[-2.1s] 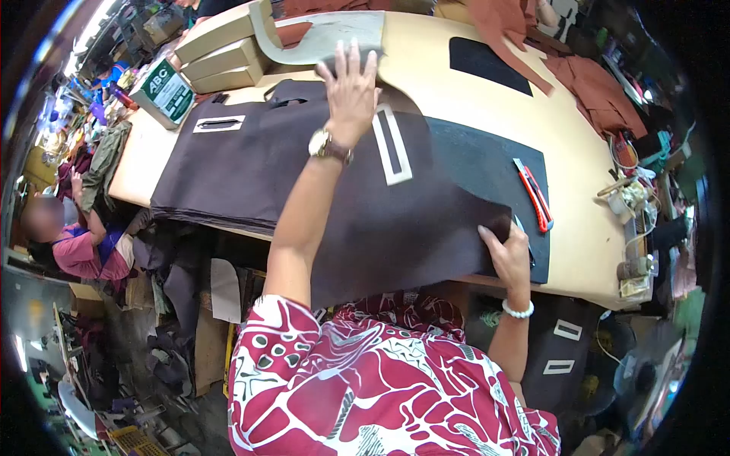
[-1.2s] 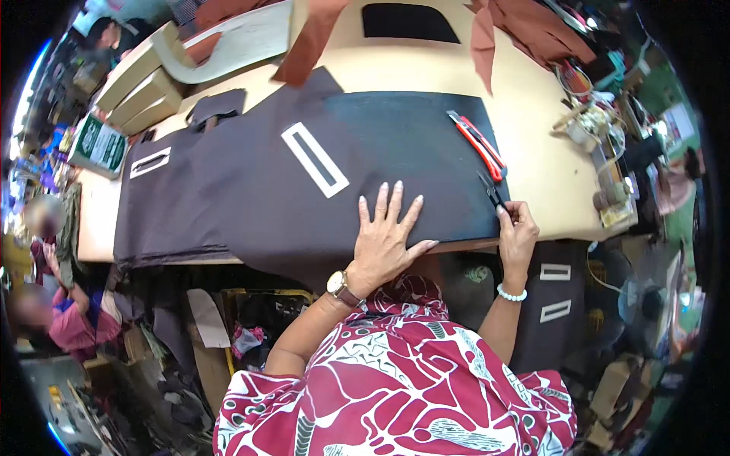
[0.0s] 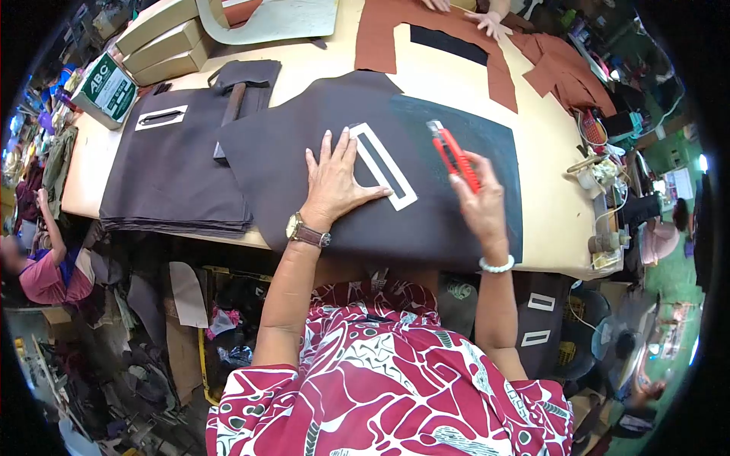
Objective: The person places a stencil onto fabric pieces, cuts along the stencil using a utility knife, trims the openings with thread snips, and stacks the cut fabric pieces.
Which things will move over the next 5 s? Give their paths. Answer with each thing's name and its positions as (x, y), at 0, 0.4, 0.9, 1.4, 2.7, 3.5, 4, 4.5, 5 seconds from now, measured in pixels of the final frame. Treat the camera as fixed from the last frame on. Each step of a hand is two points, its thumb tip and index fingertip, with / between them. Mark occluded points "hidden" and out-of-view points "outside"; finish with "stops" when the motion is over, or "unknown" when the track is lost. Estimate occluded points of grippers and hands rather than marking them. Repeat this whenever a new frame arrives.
dark brown fabric piece with white slot frame: (365, 182) (365, 182) (365, 182) (365, 182) (371, 175) (374, 190) (377, 207) (387, 204) (396, 207)
red utility knife: (455, 157) (383, 161) (382, 158) (374, 141) (516, 192) (508, 192) stops
black thread snips: (489, 224) (489, 224) (489, 224) (489, 224) (489, 224) (479, 206) (455, 200) (424, 194) (420, 202)
right hand: (455, 175)/(464, 159) (398, 180)/(394, 151) (395, 177)/(390, 149) (388, 146)/(392, 146) (524, 199)/(525, 203) (484, 211)/(485, 208) (419, 174)/(405, 166) (430, 194)/(415, 184) (430, 198)/(428, 199)

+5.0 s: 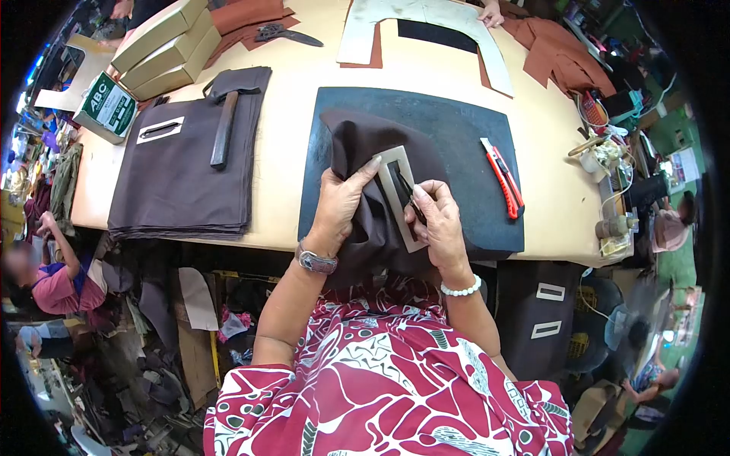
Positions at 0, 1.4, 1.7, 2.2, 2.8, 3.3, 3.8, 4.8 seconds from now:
dark brown fabric piece with white slot frame: (382, 199) (397, 197) (395, 197) (396, 207) (395, 221) (372, 205) (306, 271) (378, 198)
black thread snips: (409, 194) (409, 221) (411, 223) (420, 210) (431, 191) (413, 210) (391, 231) (427, 197)
left hand: (377, 161)/(378, 153) (387, 186)/(388, 184) (391, 190)/(391, 185) (395, 184)/(397, 175) (406, 195)/(409, 183) (362, 154)/(359, 145) (333, 243)/(323, 157) (385, 147)/(388, 139)
right hand: (417, 189)/(417, 190) (419, 210)/(417, 218) (419, 210)/(420, 217) (436, 217)/(437, 212) (426, 193)/(430, 184) (431, 234)/(434, 219) (394, 232)/(388, 217) (435, 198)/(427, 180)

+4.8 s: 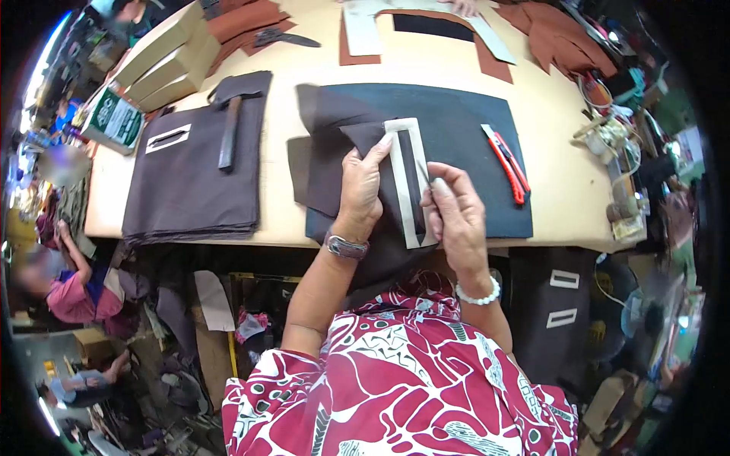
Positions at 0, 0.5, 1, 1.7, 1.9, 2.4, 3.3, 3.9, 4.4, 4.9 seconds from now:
dark brown fabric piece with white slot frame: (382, 188) (386, 184) (384, 182) (374, 180) (377, 179) (376, 180) (382, 203) (367, 199) (366, 191) (365, 184)
black thread snips: (428, 182) (426, 190) (424, 192) (425, 204) (426, 202) (441, 205) (488, 196) stops
left hand: (386, 138)/(388, 130) (400, 167)/(405, 164) (402, 173)/(407, 171) (403, 164)/(408, 164) (410, 174)/(412, 171) (408, 162)/(408, 156) (396, 179)/(402, 175) (346, 169)/(349, 160) (415, 211)/(416, 201) (396, 207)/(398, 198)
right hand: (436, 183)/(428, 167) (433, 179)/(429, 177) (427, 184)/(430, 180) (439, 192)/(434, 197) (440, 190)/(437, 193) (451, 191)/(448, 187) (406, 168)/(410, 165) (423, 223)/(423, 189) (436, 213)/(425, 180) (434, 214)/(429, 192)

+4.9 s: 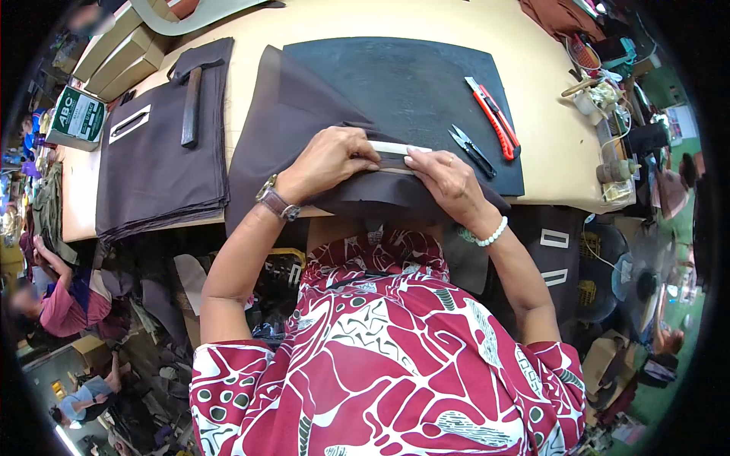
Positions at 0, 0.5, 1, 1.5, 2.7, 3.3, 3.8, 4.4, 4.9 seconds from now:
dark brown fabric piece with white slot frame: (336, 142) (328, 143) (323, 145) (307, 150) (353, 109) (356, 115) (352, 118) (335, 129) (325, 129)
left hand: (373, 166)/(374, 156) (365, 168)/(369, 160) (324, 169)/(321, 158) (309, 173)/(298, 156) (357, 160)/(356, 144) (362, 165)/(365, 155) (363, 166)/(367, 158) (324, 185)/(318, 178) (320, 187)/(309, 181)
right hand: (416, 172)/(409, 148) (405, 158)/(410, 128) (375, 156)/(384, 117) (325, 160)/(330, 111) (424, 123)/(424, 107) (409, 154)/(400, 138) (401, 144)/(399, 112) (342, 170)/(340, 118) (323, 179)/(314, 128)

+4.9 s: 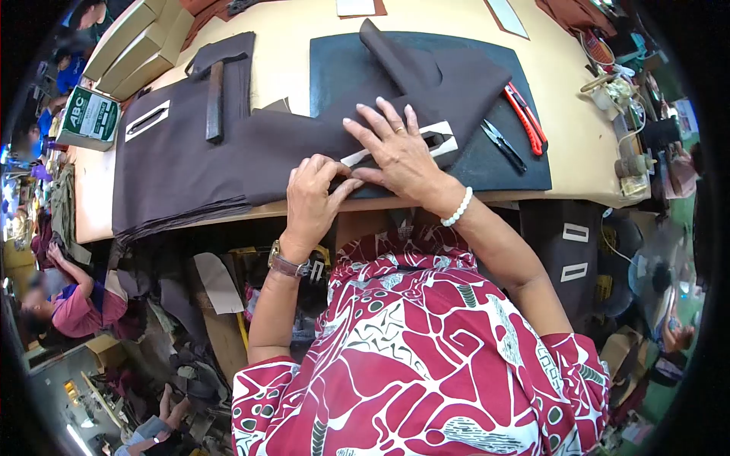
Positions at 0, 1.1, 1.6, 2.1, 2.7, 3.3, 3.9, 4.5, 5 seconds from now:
dark brown fabric piece with white slot frame: (359, 123) (307, 51) (221, 64) (137, 32) (183, 149) (194, 159) (181, 152) (193, 154) (197, 137)
hammer with dark handle: (214, 99) (214, 99) (214, 99) (214, 99) (214, 99) (214, 99) (214, 99) (236, 80) (251, 68)
left hand: (356, 182)/(344, 176) (249, 27)/(259, 22) (132, 65)/(124, 60) unknown
right hand: (357, 173)/(349, 122) outside outside outside (242, 176)/(225, 174) (218, 96)/(232, 76) (175, 90)/(147, 68) (247, 81)/(250, 54) (236, 76)/(244, 63)

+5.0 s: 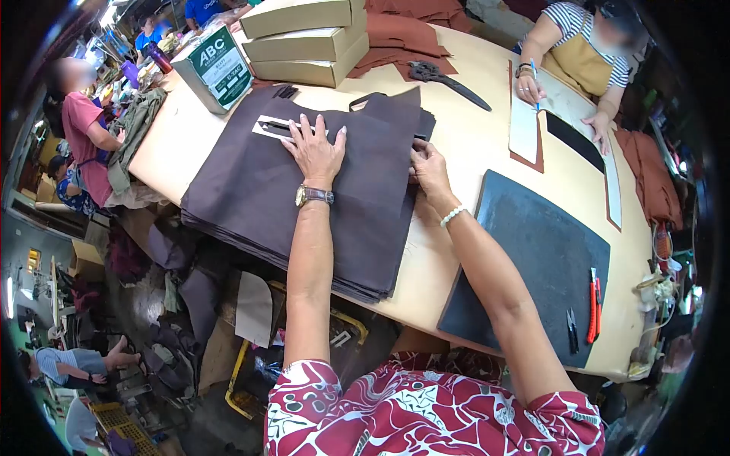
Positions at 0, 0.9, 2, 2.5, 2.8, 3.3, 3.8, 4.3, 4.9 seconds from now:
hammer with dark handle: (415, 154) (446, 138) (394, 164) (394, 164) (394, 164) (394, 164) (394, 164) (394, 164) hidden
dark brown fabric piece with white slot frame: hidden hidden (577, 434) (577, 434) (577, 427) (564, 434) (567, 454) (563, 442) (541, 444)
left hand: (343, 131)/(318, 116) (354, 140)/(325, 120) (351, 131)/(327, 107) (554, 328)/(558, 294) (546, 318)/(547, 286) (544, 316)/(544, 285) (570, 367)/(585, 348) (527, 434)/(549, 431) (533, 435)/(542, 434)
right hand: (402, 155)/(409, 143) (440, 124)/(450, 99) (573, 400)/(578, 396) (565, 409)/(573, 403) (561, 407)/(565, 405) (555, 443)/(556, 442) (586, 429)/(587, 430) (541, 438)/(545, 438) (508, 438)/(510, 439)

